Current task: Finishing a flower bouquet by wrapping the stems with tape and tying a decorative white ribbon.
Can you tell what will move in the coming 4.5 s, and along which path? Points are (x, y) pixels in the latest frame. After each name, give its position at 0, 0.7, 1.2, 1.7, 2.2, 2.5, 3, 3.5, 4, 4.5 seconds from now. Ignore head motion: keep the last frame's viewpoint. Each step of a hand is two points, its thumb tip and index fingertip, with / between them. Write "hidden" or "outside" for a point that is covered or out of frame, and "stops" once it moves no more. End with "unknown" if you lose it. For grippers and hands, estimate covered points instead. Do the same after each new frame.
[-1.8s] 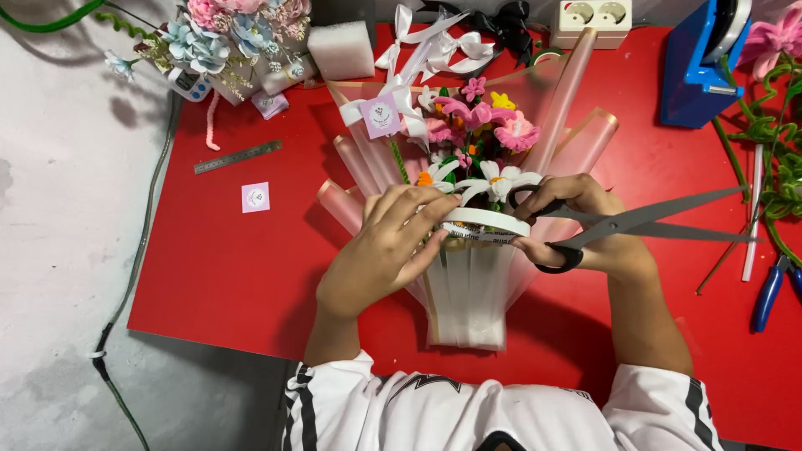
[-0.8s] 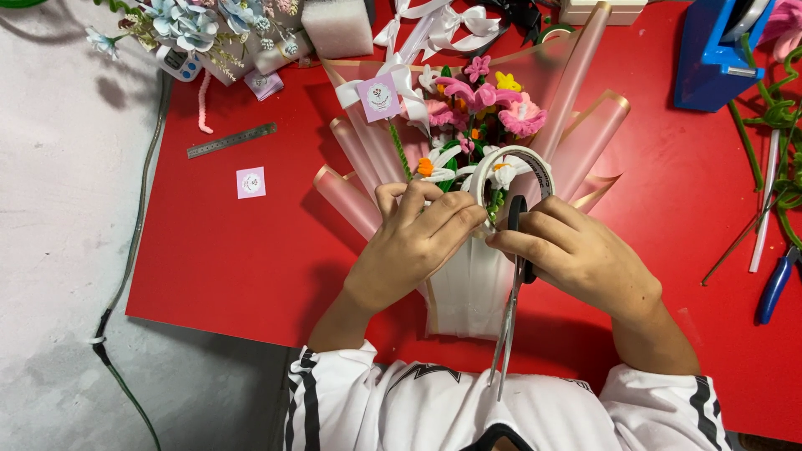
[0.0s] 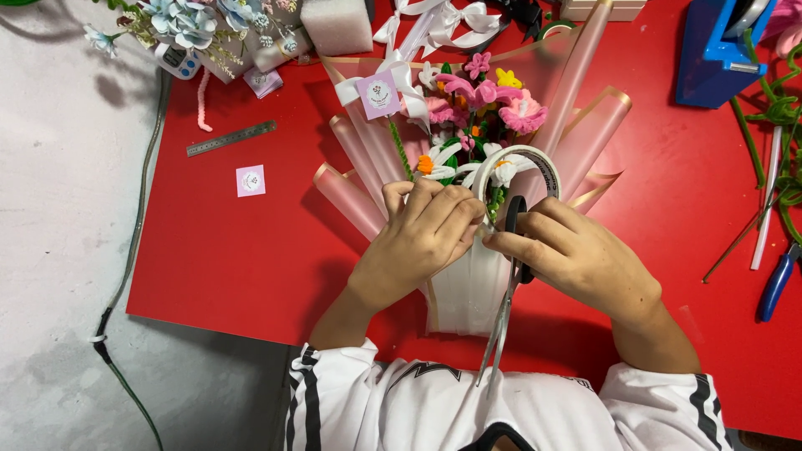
roll of white tape: (516, 187) (513, 187) (508, 196) (533, 210) (600, 225) (651, 210) (692, 181) (678, 233) stops
black-handled scissors: (510, 288) (518, 265) (596, 241) (650, 204) (710, 220) (765, 211) outside outside (692, 276) (663, 273)
small white piece of tape: hidden hidden hidden hidden hidden hidden hidden hidden (427, 275) (474, 290)
left hand: (478, 215)/(471, 214) (473, 223)/(474, 222) (487, 155)/(494, 158) (509, 135)/(568, 133) (605, 166)/(634, 175) (685, 160)/(693, 169) (731, 142)/(758, 137) (599, 125)/(601, 136) (423, 278)/(419, 274) (473, 287)/(468, 284)
right hand: (508, 249)/(495, 238) (508, 228)/(503, 211) (626, 253)/(625, 184) (670, 255)/(688, 166) (752, 262)/(758, 187) (795, 250)/outside outside outside (691, 324)/(720, 270) (625, 302)/(637, 270)

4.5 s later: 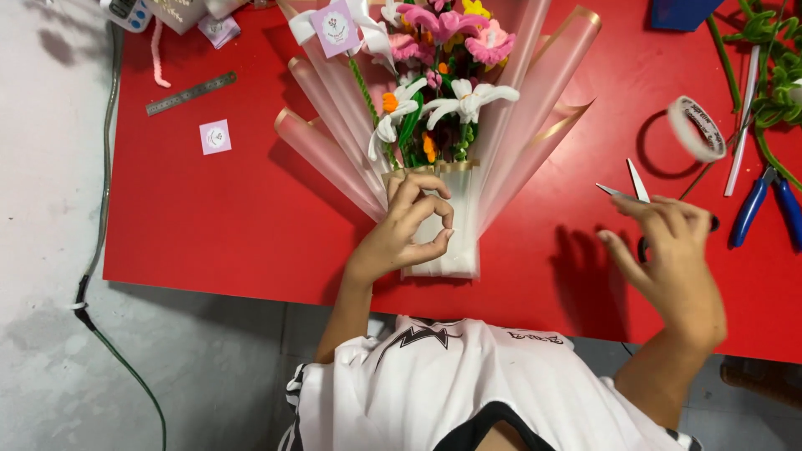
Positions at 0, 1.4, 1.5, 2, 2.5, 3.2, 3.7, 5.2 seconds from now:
small white piece of tape: (450, 232) (406, 255) (404, 254) (426, 252) (432, 253) (439, 253) (436, 254) (430, 244)
left hand: (449, 230)/(444, 226) (404, 255)/(396, 256) (401, 254)/(393, 254) (425, 255)/(416, 251) (430, 252)/(425, 247) (426, 244)/(433, 238) (426, 267)/(430, 249) (425, 289)/(417, 254)
right hand: (604, 239)/(617, 206) (485, 262)/(474, 240) (456, 270)/(444, 245) (448, 269)/(443, 242) (518, 255)/(519, 209) (524, 255)/(530, 212) (504, 267)/(495, 235) (465, 265)/(445, 239)

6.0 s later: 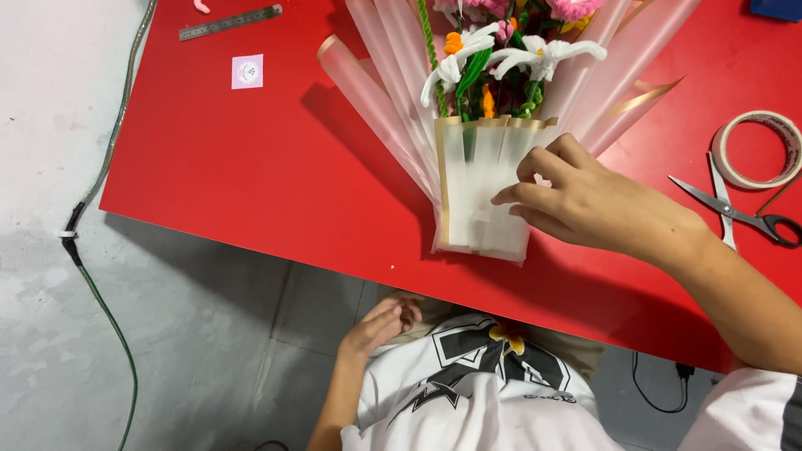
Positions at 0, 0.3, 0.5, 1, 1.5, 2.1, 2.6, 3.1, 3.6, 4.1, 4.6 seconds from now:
left hand: (400, 309)/(419, 303) (419, 315)/(423, 317) (428, 356)/(428, 357) (370, 226)/(370, 226) (353, 99)/(367, 64) (359, 101)/(358, 86) (360, 100)/(356, 73) (356, 101)/(365, 67) (359, 100)/(360, 64) stops
right hand: (520, 208)/(499, 189) (494, 210)/(503, 207) (490, 218)/(496, 202) (476, 220)/(476, 210) (476, 207)/(490, 210) (483, 227)/(483, 210) (484, 227)/(483, 213) (493, 197)/(493, 218) (493, 203)/(503, 213) (506, 216)/(491, 202) (496, 203)/(493, 214)

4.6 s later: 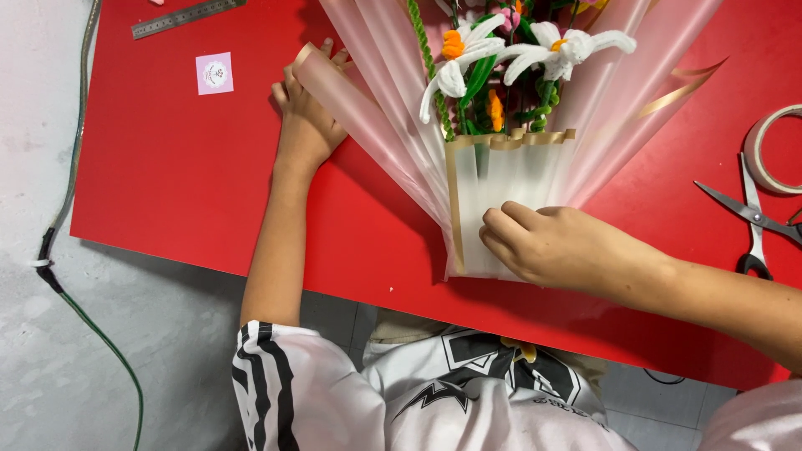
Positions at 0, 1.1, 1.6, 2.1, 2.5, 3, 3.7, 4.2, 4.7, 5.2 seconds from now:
small white piece of tape: hidden hidden hidden hidden hidden (532, 223) (627, 180) (695, 149) stops
left hand: (353, 99)/(347, 57) (342, 100)/(351, 61) (354, 101)/(348, 57) (348, 102)/(348, 59) (347, 105)/(347, 60) (344, 101)/(350, 59) (343, 121)/(345, 70) (351, 111)/(347, 64) (353, 109)/(355, 68) (356, 98)/(352, 57)
right hand: (512, 224)/(509, 234) (513, 231)/(508, 211) (527, 248)/(493, 242) (517, 240)/(502, 239) (516, 252)/(503, 254) (536, 247)/(507, 238) (694, 211)/(686, 178) (650, 256)/(659, 243) (637, 100)/(621, 70) outside

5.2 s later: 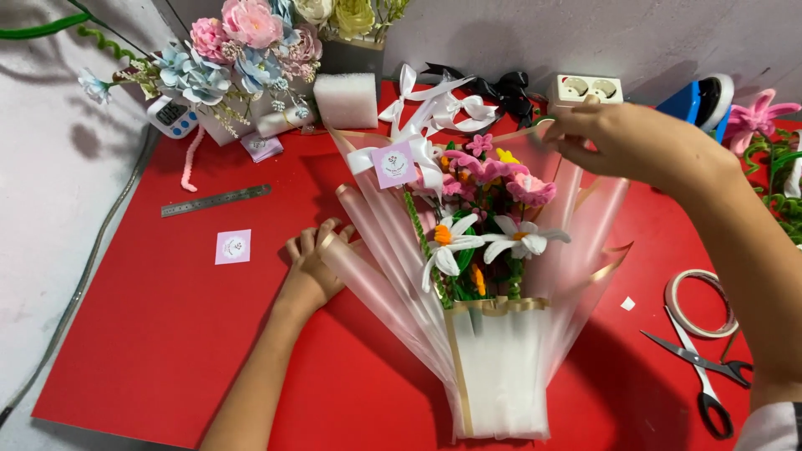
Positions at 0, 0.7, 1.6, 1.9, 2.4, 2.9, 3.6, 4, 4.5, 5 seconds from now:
white satin ribbon bow: (460, 106) (459, 106) (459, 123) (478, 110) (642, 211) (653, 301) (615, 293) (634, 305) (641, 301) (654, 306)
left hand: (357, 263)/(353, 232) (356, 263)/(351, 230) (347, 262)/(349, 237) (354, 257)/(356, 235) (325, 252)/(320, 220) (596, 296)/(615, 267) (552, 265)/(594, 230) (566, 281)/(606, 244) (584, 291)/(580, 281) (591, 308)/(591, 306)
right hand: (556, 147)/(548, 142) (481, 118)/(486, 122) (463, 127)/(462, 121) (485, 110)/(472, 93) (621, 221)/(675, 134) (609, 319)/(684, 244) (627, 297)/(644, 236) (591, 307)/(634, 253) (604, 310)/(639, 244) (618, 310)/(649, 252)

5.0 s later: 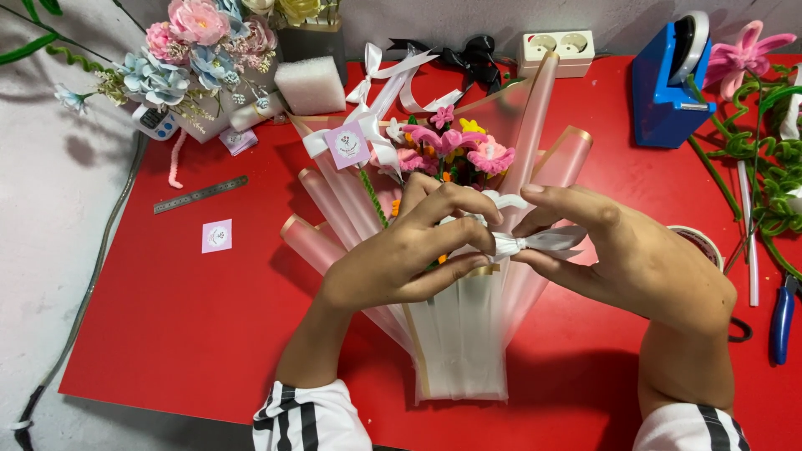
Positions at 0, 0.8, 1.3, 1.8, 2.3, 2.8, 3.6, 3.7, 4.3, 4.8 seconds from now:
white satin ribbon bow: (509, 246) (526, 287) (528, 293) (518, 289) (510, 281) (499, 267) (484, 279) (484, 279) (486, 250) (486, 241)
left hand: (485, 257)/(488, 256) (479, 287)/(472, 286) (479, 292)/(480, 291) (469, 286)/(464, 284) (464, 278)/(454, 278) (460, 282)/(453, 276) (456, 274)/(455, 270) (456, 271)/(451, 268) (451, 242)/(460, 237) (473, 252)/(475, 200)
right hand: (527, 260)/(530, 196) (572, 301)/(628, 159) (584, 295)/(641, 156) (578, 301)/(621, 165) (572, 290)/(608, 172) (579, 304)/(619, 169) (756, 212)/(627, 103) (757, 214)/(628, 105) (535, 262)/(547, 177) (529, 253)/(539, 190)

